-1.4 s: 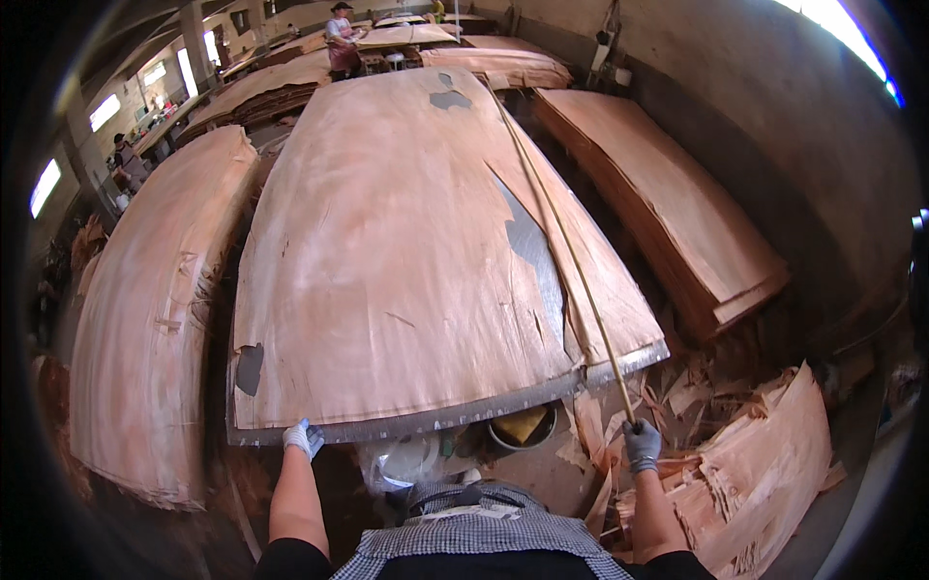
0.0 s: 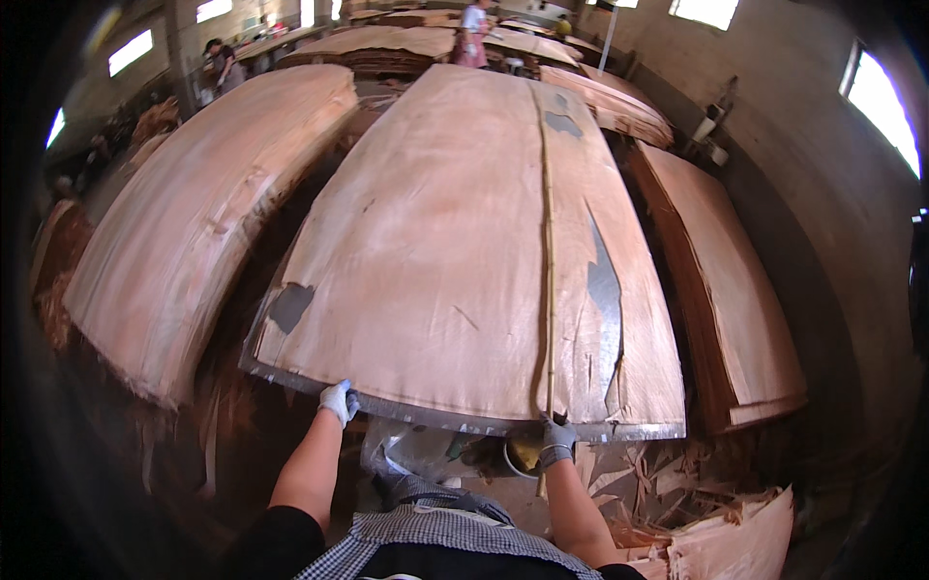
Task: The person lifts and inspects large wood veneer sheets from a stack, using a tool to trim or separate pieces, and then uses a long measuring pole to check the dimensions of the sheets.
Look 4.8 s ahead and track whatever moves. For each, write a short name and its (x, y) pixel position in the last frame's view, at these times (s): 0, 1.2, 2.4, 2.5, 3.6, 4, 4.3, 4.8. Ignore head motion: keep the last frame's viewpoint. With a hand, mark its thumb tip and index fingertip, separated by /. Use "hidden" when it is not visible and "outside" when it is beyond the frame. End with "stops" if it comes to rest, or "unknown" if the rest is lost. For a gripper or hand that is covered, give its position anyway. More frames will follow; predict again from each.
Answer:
long bamboo pole: (550, 232) (467, 222) (542, 207) stops
large veneer sheet with holes: (472, 239) (439, 253) (425, 232) stops
long veneer strip: hidden hidden (249, 362) (249, 362) (249, 362) (249, 362) (235, 436) (249, 419)
small black knife: hidden hidden hidden hidden hidden (224, 406) (235, 424) (230, 420)
left hand: (346, 379)/(347, 388) (268, 360)/(274, 367) (281, 466)/(284, 466) (279, 475)/(281, 474) (182, 456)/(187, 458) (200, 477)/(199, 478) (201, 481)/(199, 482) (208, 496)/(204, 495)
right hand: (542, 414)/(546, 413) (478, 436)/(477, 443) (415, 393)/(416, 384) (399, 394)/(400, 384) (222, 377)/(227, 377) (212, 403)/(216, 405) (219, 412)/(224, 412) (224, 395)/(229, 395)

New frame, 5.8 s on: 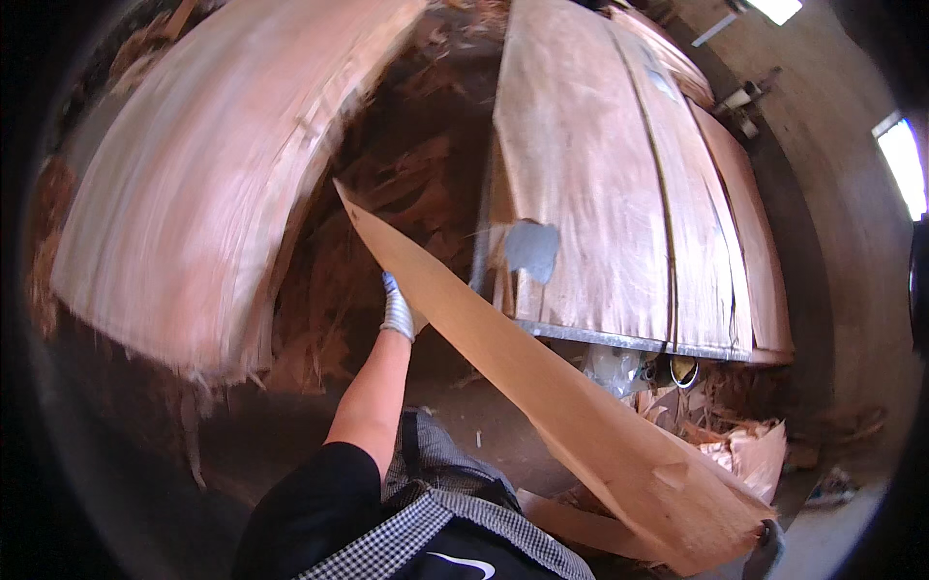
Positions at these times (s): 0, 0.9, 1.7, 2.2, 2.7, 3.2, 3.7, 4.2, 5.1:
long veneer strip: (544, 384) (476, 114) (526, 68) (545, 112) (545, 108) (554, 118) (572, 126) (552, 137) (530, 142)
small black knife: hidden hidden hidden (570, 99) (552, 108) (537, 104) (553, 85) (535, 78) (521, 114)
left hand: (400, 270)/(424, 261) (286, 19)/(308, 17) outside outside (569, 24)/(574, 25) (568, 55)/(578, 60) (568, 56)/(586, 58) (566, 42)/(573, 46) (541, 55)/(554, 57)
right hand: (763, 542)/(766, 523) (722, 236)/(723, 234) (629, 122)/(630, 125) (572, 101)/(591, 105) (556, 108)/(571, 117) (546, 107)/(548, 110) (581, 94)/(584, 98) (557, 87)/(558, 91) (543, 120)/(545, 125)

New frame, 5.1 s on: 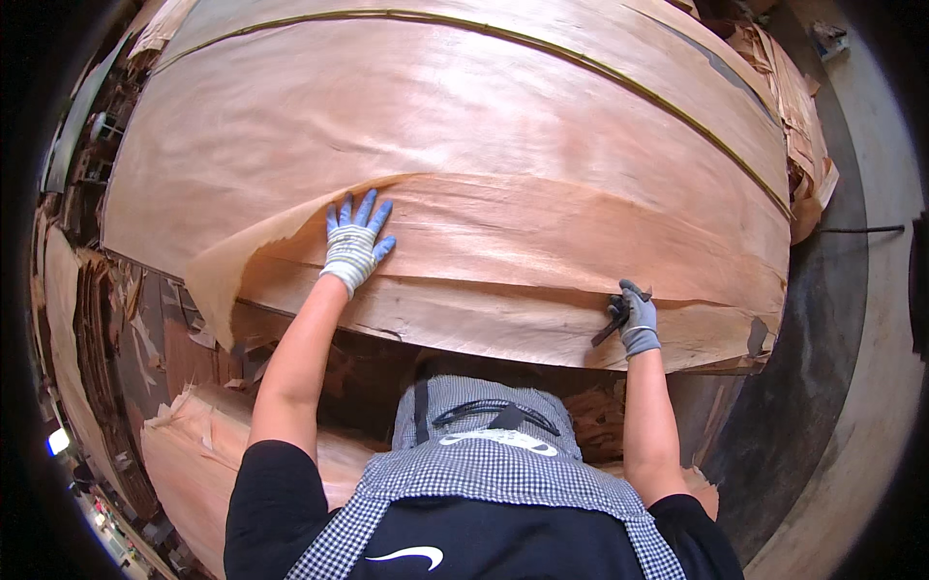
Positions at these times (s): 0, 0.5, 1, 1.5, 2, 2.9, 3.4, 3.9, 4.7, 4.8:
long veneer strip: (486, 229) (562, 246) (473, 236) (649, 271) stops
small black knife: (611, 322) (638, 317) (509, 225) (313, 202) (587, 283) (754, 309) (623, 206) (447, 197) (736, 282) (745, 310)
left hand: (386, 238)/(383, 203) (336, 213)/(322, 192) (327, 216)/(315, 195) (304, 219)/(292, 202) (321, 203)/(303, 189) (319, 197)/(295, 190) (379, 211)/(341, 190) (380, 219)/(334, 191) (623, 255)/(625, 226) (624, 253)/(627, 224)
right hand: (623, 289)/(622, 281) (639, 302)/(638, 300) (508, 234)/(512, 231) (336, 206)/(342, 202) (601, 287)/(605, 284) (755, 309)/(755, 307) (627, 219)/(617, 204) (473, 198)/(476, 194) (737, 288)/(738, 285) (744, 310)/(746, 307)

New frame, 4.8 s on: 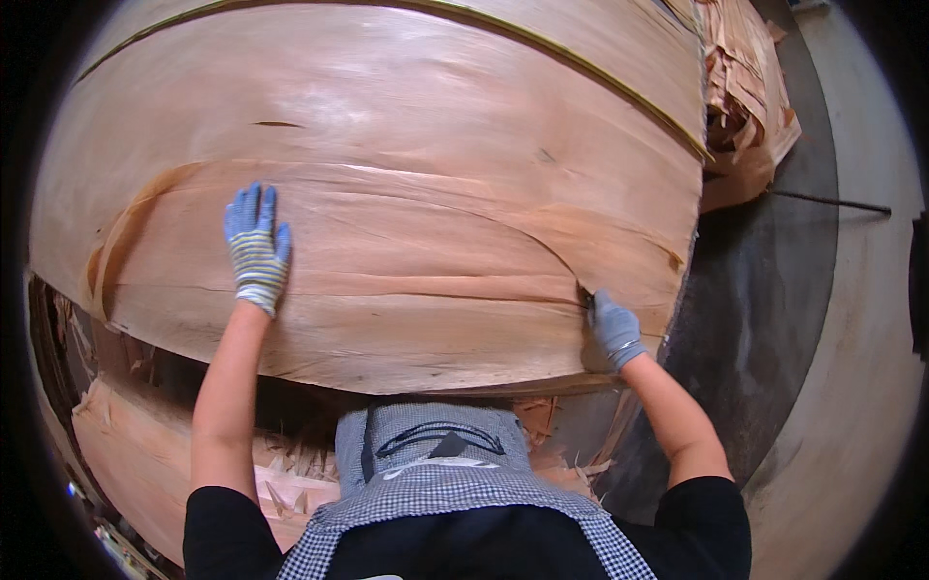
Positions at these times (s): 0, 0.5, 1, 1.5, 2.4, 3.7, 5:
small black knife: (586, 297) (620, 262) (573, 279) (622, 266) (626, 224) (540, 466) (690, 421)
narrow curled veneer offcut: hidden (492, 207) (492, 207) (492, 207) (429, 172) (388, 361) (654, 330)
right hand: (584, 296)/(591, 292) (610, 276)/(616, 273) (588, 283)/(589, 276) (624, 266)/(631, 257) (634, 243)/(639, 235) (541, 473)/(551, 462) (688, 421)/(688, 418)

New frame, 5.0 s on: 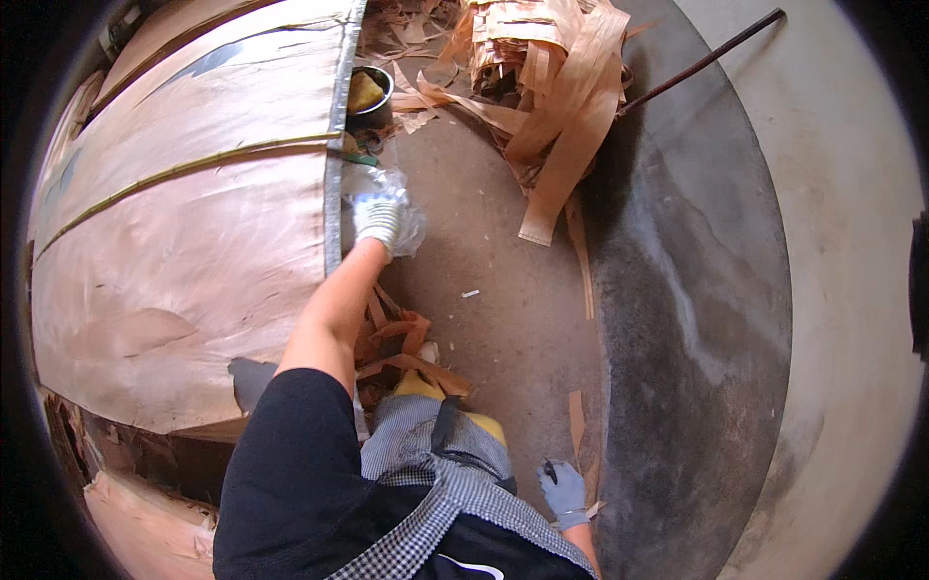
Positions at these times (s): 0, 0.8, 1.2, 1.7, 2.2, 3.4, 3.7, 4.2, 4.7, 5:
small black knife: (550, 471) (537, 225) (451, 101) (464, 60) (491, 108) (258, 544) (185, 502) (99, 421) (78, 343) (83, 356)
strip of white tape: hidden (513, 211) (429, 105) (410, 76) (482, 116) (275, 551) (193, 528) (116, 448) (93, 385) (86, 386)
left hand: (398, 211)/(394, 205) (491, 209)/(495, 203) (429, 109)/(427, 112) (389, 120)/(365, 107) (488, 117)/(484, 120) (258, 553)/(253, 549) (201, 536)/(201, 535) (136, 485)/(135, 480) (72, 371)/(68, 362) (76, 367)/(73, 353)
right hand: (541, 472)/(547, 466) (540, 210)/(533, 214) (423, 95)/(424, 100) (453, 50)/(458, 52) (487, 108)/(482, 107) (261, 552)/(264, 548) (192, 519)/(190, 518) (96, 423)/(100, 422) (77, 350)/(81, 352) (81, 356)/(85, 357)

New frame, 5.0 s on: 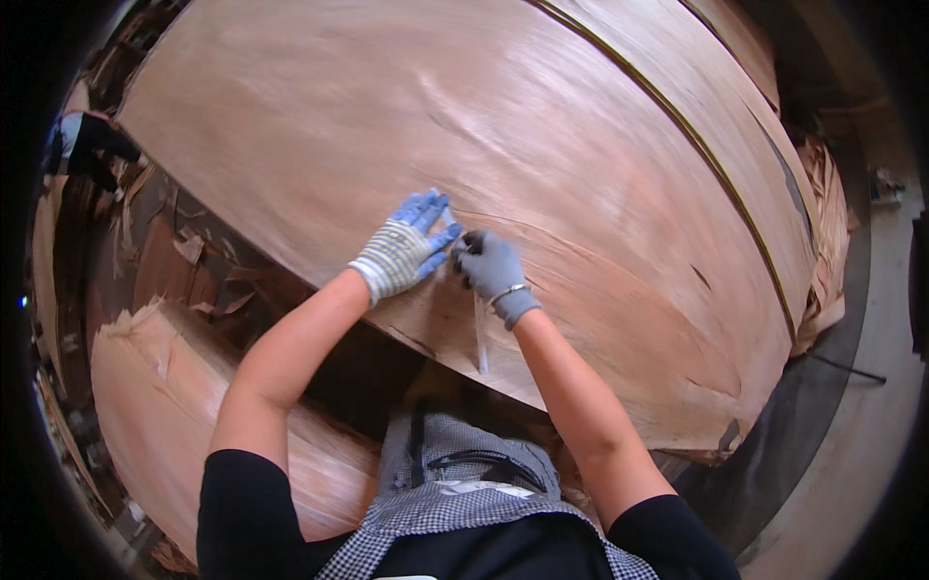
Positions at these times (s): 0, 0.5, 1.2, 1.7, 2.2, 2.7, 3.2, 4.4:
small black knife: (472, 244) (611, 316) (689, 377) (733, 397) (680, 488) (660, 530) (718, 499) (808, 359)
strip of white tape: (479, 319) (568, 348) (684, 370) (730, 388) (745, 389) (738, 401) (738, 401) hidden
left hand: (439, 250)/(454, 222) (550, 279)/(560, 254) (654, 371)/(663, 355) (722, 368)/(735, 359) (724, 411)/(735, 406) (713, 457)/(725, 452) (755, 404)/(754, 395) (780, 370)/(773, 367)
right hand: (469, 242)/(473, 247) (590, 304)/(589, 319) (685, 370)/(680, 376) (730, 388)/(725, 391) (680, 484)/(676, 486) (660, 527)/(659, 526) (716, 499)/(717, 496) (808, 362)/(807, 358)

